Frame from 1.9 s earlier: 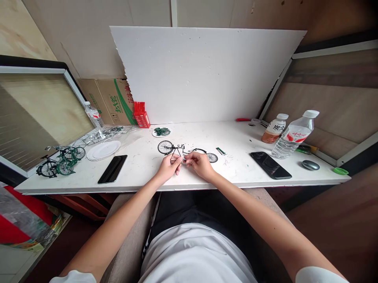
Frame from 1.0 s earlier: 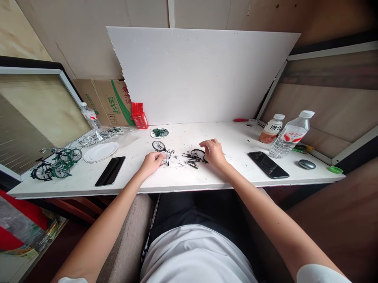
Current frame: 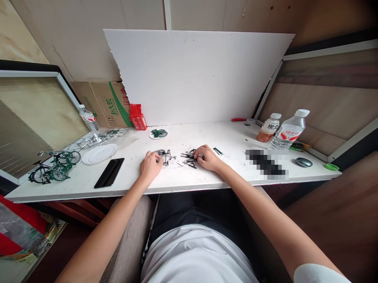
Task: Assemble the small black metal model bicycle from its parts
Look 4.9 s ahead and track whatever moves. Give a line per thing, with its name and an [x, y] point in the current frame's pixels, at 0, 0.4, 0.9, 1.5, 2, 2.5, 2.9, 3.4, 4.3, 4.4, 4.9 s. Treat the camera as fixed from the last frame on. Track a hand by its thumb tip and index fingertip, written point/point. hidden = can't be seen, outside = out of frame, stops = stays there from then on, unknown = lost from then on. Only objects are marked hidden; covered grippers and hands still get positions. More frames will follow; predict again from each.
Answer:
left hand: [159, 158]/[159, 160] [162, 158]/[159, 154] [189, 173]/[190, 166] [194, 178]/[194, 165] [193, 178]/[193, 164] [192, 176]/[187, 156] [192, 177]/[192, 165] stops
right hand: [200, 159]/[195, 160] [203, 157]/[196, 156] [210, 153]/[204, 145] [222, 146]/[216, 144] [216, 149]/[212, 147] [215, 151]/[212, 148] [214, 151]/[212, 149] [213, 148]/[209, 147] [195, 158]/[192, 158] stops

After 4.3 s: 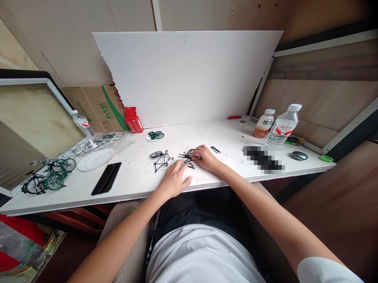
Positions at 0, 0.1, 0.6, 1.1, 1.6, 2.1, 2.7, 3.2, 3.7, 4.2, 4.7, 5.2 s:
thin black forked bicycle part: hidden hidden hidden hidden hidden hidden [187, 166] [187, 166] [183, 164] [179, 162] stops
left hand: [191, 177]/[190, 165] [191, 177]/[191, 165] [191, 177]/[189, 165] [191, 177]/[190, 165] [191, 177]/[189, 165] [191, 177]/[190, 165] [187, 175]/[184, 158] [178, 164]/[179, 162] [180, 161]/[180, 160] [176, 158]/[175, 160] stops
right hand: [193, 158]/[190, 158] [194, 157]/[190, 157] [194, 158]/[190, 159] [198, 152]/[195, 153] [191, 160]/[185, 157] [193, 158]/[190, 159] [193, 155]/[191, 156] [194, 153]/[192, 155] [183, 160]/[183, 161] [184, 163]/[182, 164] [184, 166]/[182, 168] [185, 165]/[183, 168]

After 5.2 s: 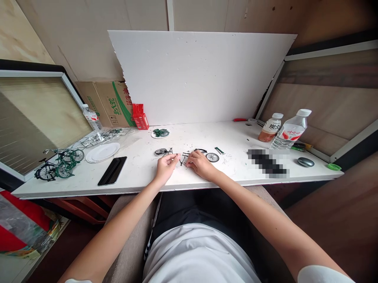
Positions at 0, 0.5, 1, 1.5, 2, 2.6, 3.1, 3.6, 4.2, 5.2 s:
thin black forked bicycle part: [182, 161] [181, 162] [181, 162] [181, 163] [181, 164] [187, 168] stops
left hand: [180, 156]/[180, 156] [180, 155]/[180, 157] [181, 156]/[181, 157] [181, 156]/[181, 156] [182, 157]/[181, 156] [187, 164]/[187, 162] stops

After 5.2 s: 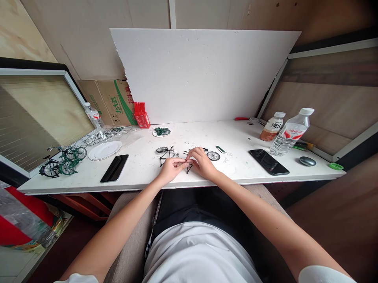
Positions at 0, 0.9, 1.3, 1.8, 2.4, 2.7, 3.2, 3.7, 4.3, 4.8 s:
right hand: [190, 159]/[187, 161] [189, 159]/[187, 159] [189, 158]/[186, 160] [195, 151]/[193, 152] [198, 174]/[196, 174] [198, 170]/[196, 173] [196, 164]/[195, 169] [195, 158]/[193, 160] [192, 158]/[192, 163] [191, 159]/[191, 162]

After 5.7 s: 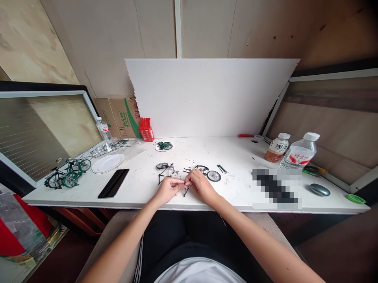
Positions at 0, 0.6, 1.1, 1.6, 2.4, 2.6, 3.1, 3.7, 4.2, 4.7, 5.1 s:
thin black forked bicycle part: [185, 191] [186, 192] [186, 191] [186, 190] [185, 188] [185, 188] [184, 187] [184, 186] [183, 182] stops
left hand: [188, 185]/[189, 184] [188, 186]/[189, 187] [188, 186]/[189, 184] [189, 187]/[189, 183] [188, 186]/[187, 181] [187, 186]/[187, 181] [186, 183]/[186, 180] [184, 181]/[185, 179] [182, 179]/[182, 177] [181, 182]/[184, 179] [182, 182]/[185, 181]

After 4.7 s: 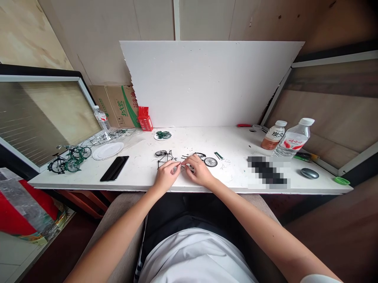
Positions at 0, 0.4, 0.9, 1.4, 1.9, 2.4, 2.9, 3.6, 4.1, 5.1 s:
right hand: [188, 167]/[182, 166] [188, 168]/[181, 167] [187, 166]/[183, 167] [189, 165]/[185, 165] [188, 168]/[191, 171] [191, 160]/[188, 162] [190, 160]/[187, 162] [189, 161]/[186, 162] [188, 163]/[185, 166] [186, 163]/[190, 169]

